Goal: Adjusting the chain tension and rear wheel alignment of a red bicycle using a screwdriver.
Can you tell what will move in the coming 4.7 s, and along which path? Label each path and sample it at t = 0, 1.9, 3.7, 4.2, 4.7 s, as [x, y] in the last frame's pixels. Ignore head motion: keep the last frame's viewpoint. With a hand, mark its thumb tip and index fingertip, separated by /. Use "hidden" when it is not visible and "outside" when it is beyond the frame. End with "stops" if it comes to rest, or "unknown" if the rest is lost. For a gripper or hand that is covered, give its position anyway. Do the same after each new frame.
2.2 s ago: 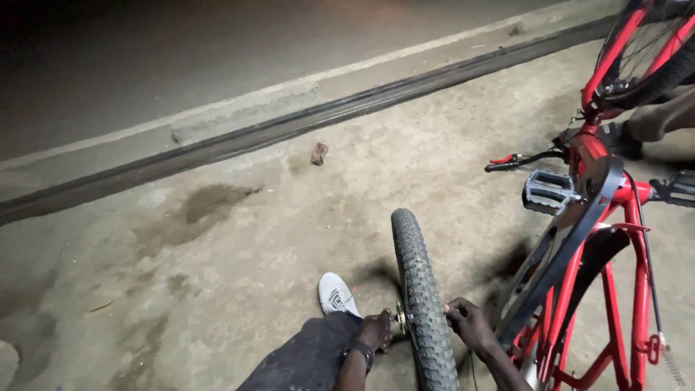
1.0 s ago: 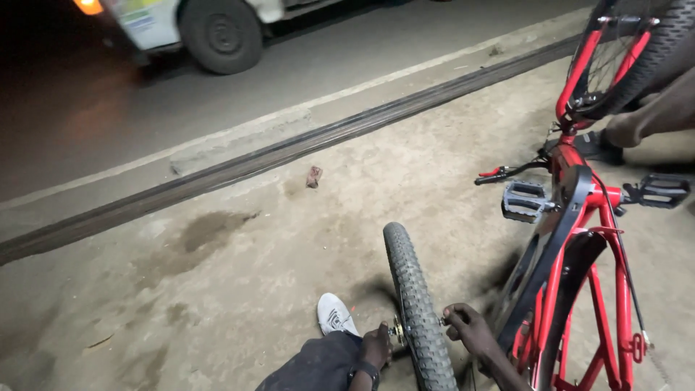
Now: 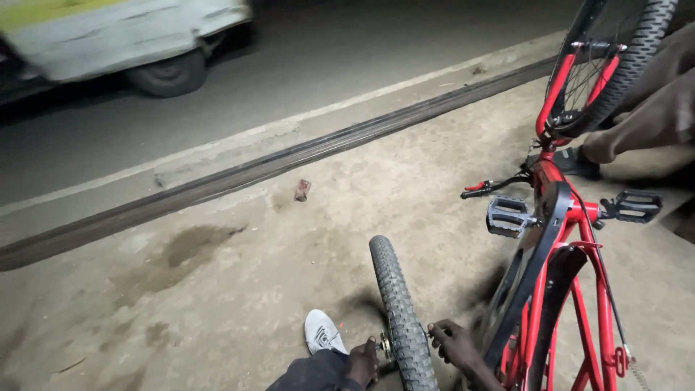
detached bicycle wheel with knobby tire: [401, 321] [406, 306] [409, 307] stops

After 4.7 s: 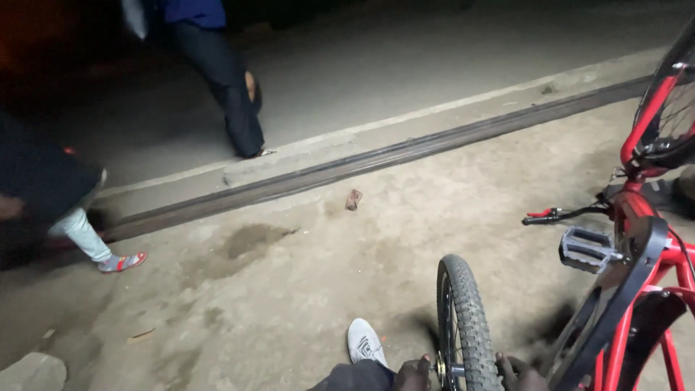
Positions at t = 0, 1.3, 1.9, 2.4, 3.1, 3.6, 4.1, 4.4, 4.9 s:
detached bicycle wheel with knobby tire: [467, 333] [466, 349] [470, 343] [468, 331] [468, 337] [469, 353] [471, 356] [462, 355] [462, 353]
right hand: [498, 354]/[498, 361] [500, 362]/[495, 368] [499, 362]/[496, 364] [501, 354]/[502, 350] [503, 359]/[503, 372] [502, 354]/[501, 363] [504, 360]/[502, 369] [497, 367]/[497, 376] [496, 362]/[493, 366]

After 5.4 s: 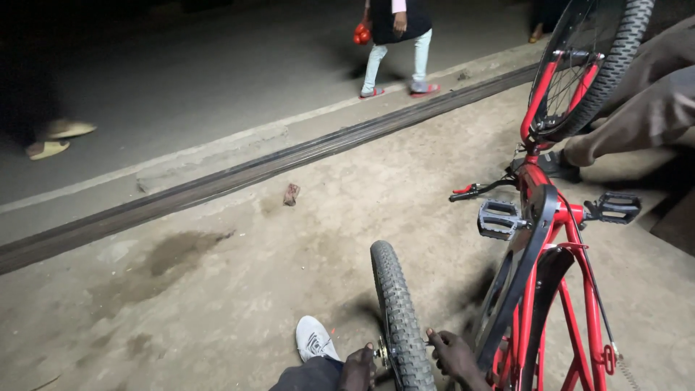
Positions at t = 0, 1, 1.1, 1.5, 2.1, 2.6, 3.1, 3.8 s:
detached bicycle wheel with knobby tire: [401, 326] [400, 331] [401, 330] [398, 325] [397, 331] [405, 351] [401, 354] [425, 347]
left hand: [370, 343]/[372, 361] [370, 344]/[372, 364] [371, 343]/[372, 363] [369, 345]/[372, 357] [370, 339]/[372, 359] [372, 347]/[371, 366] [368, 349]/[369, 367] [375, 332]/[377, 330]
right hand: [430, 328]/[429, 344] [435, 329]/[433, 338] [435, 331]/[436, 347] [434, 332]/[437, 347] [432, 339]/[431, 333] [437, 347]/[434, 339] [439, 346]/[437, 335] [450, 331]/[452, 341]

